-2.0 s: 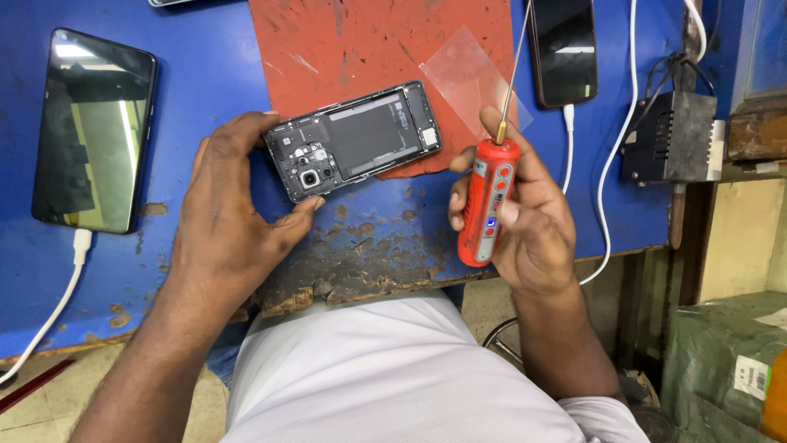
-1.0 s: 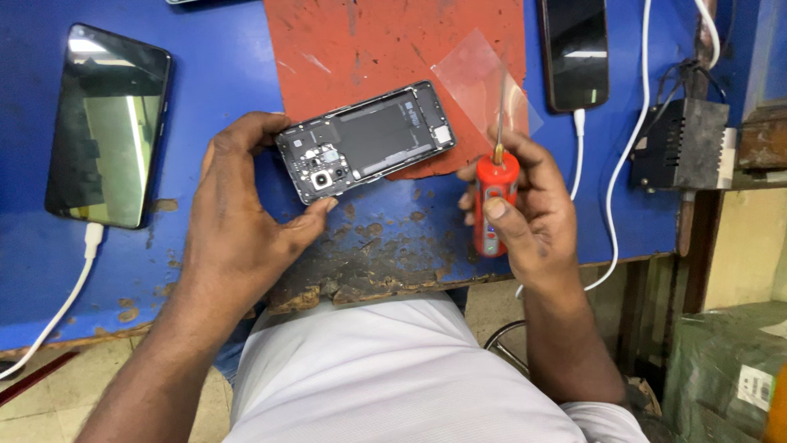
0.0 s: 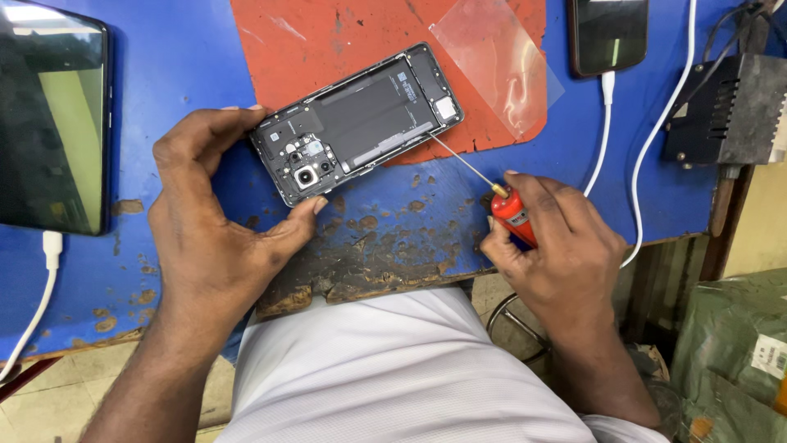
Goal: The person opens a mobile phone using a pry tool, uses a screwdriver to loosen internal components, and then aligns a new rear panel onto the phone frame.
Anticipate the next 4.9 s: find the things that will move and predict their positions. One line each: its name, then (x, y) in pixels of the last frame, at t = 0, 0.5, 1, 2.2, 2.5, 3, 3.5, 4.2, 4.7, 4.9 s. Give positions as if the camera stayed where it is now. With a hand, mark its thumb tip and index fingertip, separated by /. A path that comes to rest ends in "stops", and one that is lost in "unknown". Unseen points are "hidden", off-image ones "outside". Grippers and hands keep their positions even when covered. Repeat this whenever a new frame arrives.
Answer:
black phone with exposed internals: (357, 124) (356, 127) (355, 127) (357, 124) (357, 124) (357, 121) (359, 122) (361, 125) (377, 121) (391, 116)
red electric screwdriver tool: (514, 215) (497, 221) (542, 217) (464, 251) (444, 241) (426, 237) (430, 235) (423, 232) (437, 248) (442, 252)
left hand: (325, 199)/(227, 122) (325, 200)/(229, 128) (317, 203)/(253, 117) (171, 222)/(171, 214) (279, 222)/(219, 146) (310, 216)/(228, 109) (315, 218)/(233, 115) (315, 219)/(238, 121) (349, 229)/(275, 137) (359, 230)/(308, 147)
right hand: (497, 218)/(514, 175) (482, 224)/(497, 178) (516, 219)/(535, 173) (441, 266)/(447, 210) (429, 248)/(427, 202) (423, 242)/(412, 199) (432, 236)/(415, 196) (427, 230)/(408, 192) (427, 256)/(422, 209) (433, 261)/(431, 213)

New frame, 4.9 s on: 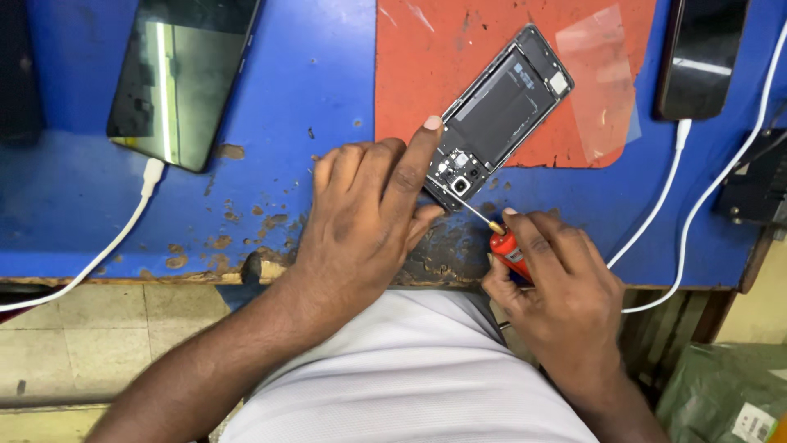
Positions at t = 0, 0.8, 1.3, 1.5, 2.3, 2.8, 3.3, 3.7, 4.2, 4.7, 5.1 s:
black phone with exposed internals: (496, 117) (495, 119) (495, 120) (493, 122) (491, 120) (493, 118) (493, 119) (489, 120) (493, 119) (493, 115) (465, 153)
red electric screwdriver tool: (510, 251) (500, 254) (506, 249) (508, 243) (500, 253) (499, 254) (494, 250) (514, 254) (577, 246) (596, 231) (599, 215)
left hand: (441, 215)/(433, 126) (421, 195)/(430, 122) (419, 195)/(425, 123) (418, 196)/(422, 122) (413, 195)/(419, 118) (416, 194)/(420, 119) (418, 194)/(420, 121) (419, 222)/(440, 178) (325, 220)/(276, 223) (473, 207)/(472, 120) (407, 211)/(427, 156)
right hand: (495, 259)/(511, 213) (490, 257)/(503, 214) (494, 256)/(508, 209) (497, 247)/(509, 198) (492, 257)/(505, 211) (488, 262)/(502, 214) (485, 257)/(496, 209) (496, 259)/(510, 214) (557, 239)/(581, 209) (562, 226)/(608, 196) (575, 215)/(609, 180)

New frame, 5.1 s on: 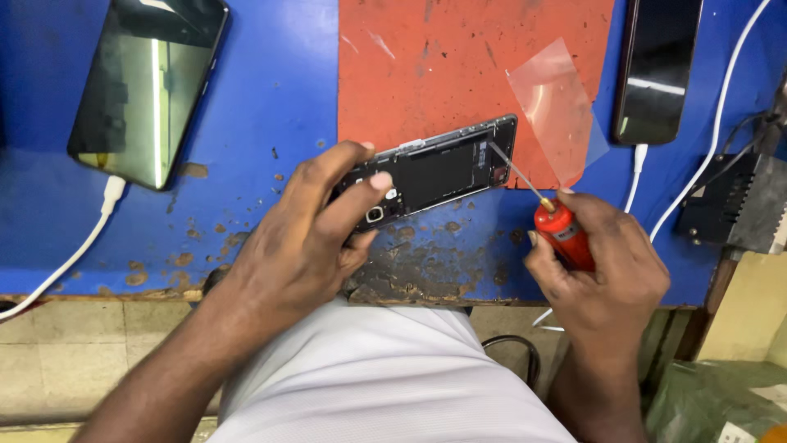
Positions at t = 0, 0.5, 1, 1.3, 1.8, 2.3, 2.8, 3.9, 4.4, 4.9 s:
black phone with exposed internals: (427, 172) (429, 166) (423, 165) (423, 163) (411, 165) stops
red electric screwdriver tool: (562, 233) (566, 211) (583, 210) (582, 210) (572, 202) (568, 205) (566, 202) (563, 214) stops
left hand: (372, 229)/(380, 178) (366, 212)/(371, 174) (363, 209)/(365, 169) (366, 209)/(366, 164) (354, 221)/(351, 126) (344, 208)/(332, 110) stops
right hand: (540, 232)/(569, 198) (548, 204)/(576, 173) (571, 202)/(594, 172) (565, 204)/(593, 171) (550, 205)/(576, 169) (545, 208)/(572, 170) (545, 207)/(569, 168) (545, 217)/(563, 176) (548, 221)/(564, 183) (549, 220)/(567, 185)

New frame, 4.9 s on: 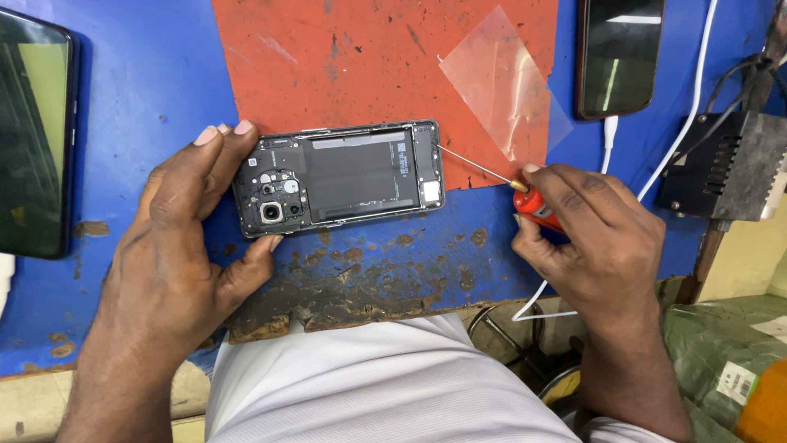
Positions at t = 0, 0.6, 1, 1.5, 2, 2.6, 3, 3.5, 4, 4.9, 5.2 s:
red electric screwdriver tool: (535, 208) (534, 208) (531, 209) (531, 212) (529, 215) (528, 220) (530, 222) (532, 223) (530, 222) (493, 284) (476, 314)
left hand: (277, 234)/(211, 136) (279, 233)/(213, 140) (276, 234)/(216, 141) (276, 232)/(213, 140) (277, 235)/(217, 138) (274, 231)/(213, 138) (275, 230)/(213, 138) (274, 228)/(214, 137) (277, 226)/(212, 135) (340, 292)/(323, 245) (331, 356)/(326, 341)
right hand: (520, 210)/(532, 170) (519, 208)/(531, 171) (518, 210)/(529, 169) (521, 212)/(531, 171) (519, 216)/(529, 176) (519, 220)/(529, 186) (518, 220)/(531, 186) (521, 221)/(532, 187) (523, 221)/(531, 187) (486, 287)/(494, 246) (479, 305)/(476, 275)

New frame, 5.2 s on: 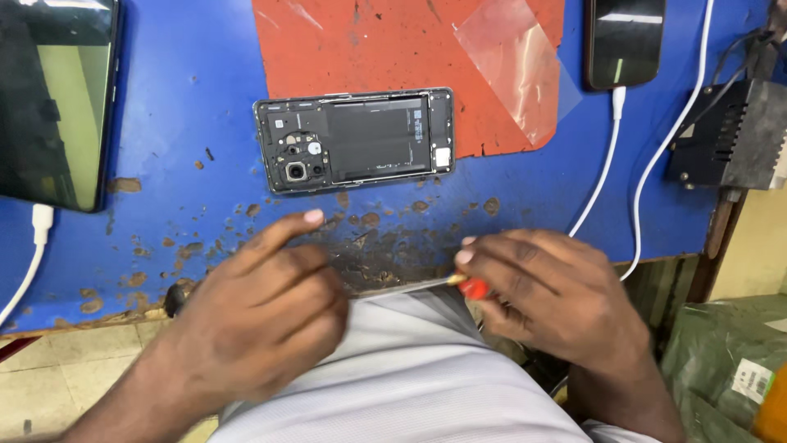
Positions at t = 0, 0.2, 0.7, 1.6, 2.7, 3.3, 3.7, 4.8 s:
red electric screwdriver tool: (475, 288) (526, 233) (443, 288) (546, 196) (549, 192) (519, 193) (509, 196) (469, 204)
left hand: (332, 325)/(327, 308) (221, 289)/(208, 288) (337, 286)/(331, 280) (230, 199)/(190, 161) (278, 209)/(230, 99) (280, 210)/(230, 101) (283, 211)/(234, 100) (286, 214)/(229, 107)
right hand: (479, 281)/(474, 247) (511, 238)/(520, 203) (453, 295)/(425, 265) (541, 194)/(540, 168) (555, 195)/(545, 161) (523, 191)/(511, 162) (514, 194)/(499, 164) (478, 201)/(456, 169)

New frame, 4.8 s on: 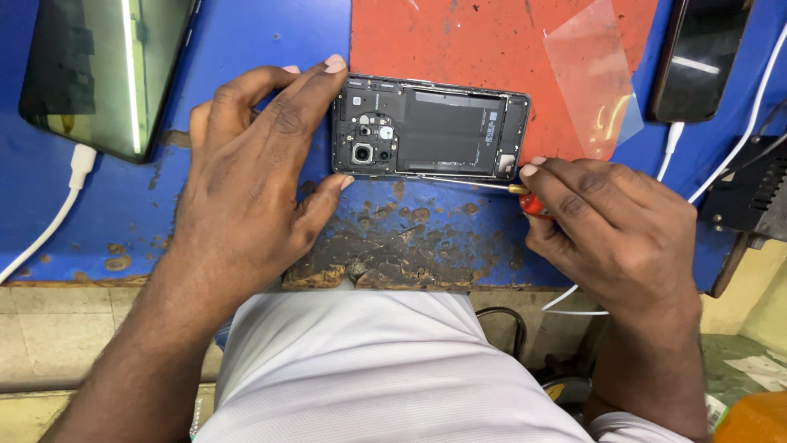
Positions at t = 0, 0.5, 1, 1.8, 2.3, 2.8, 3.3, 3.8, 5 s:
black phone with exposed internals: (429, 129) (426, 130) (424, 130) (417, 133) (415, 133) stops
red electric screwdriver tool: (532, 203) (518, 206) (510, 216) (499, 216) (494, 217) (480, 214) (469, 213) (469, 213) (451, 222)
left hand: (345, 187)/(336, 66) (343, 187)/(331, 68) (344, 187)/(328, 69) (342, 190)/(322, 72) (343, 191)/(321, 75) (341, 192)/(318, 78) stops
right hand: (536, 202)/(531, 167) (524, 199)/(520, 171) (511, 210)/(511, 180) (506, 211)/(499, 178) (497, 209)/(490, 178) (490, 206)/(480, 176) (478, 203)/(467, 176) (478, 210)/(468, 178) (461, 214)/(447, 179)

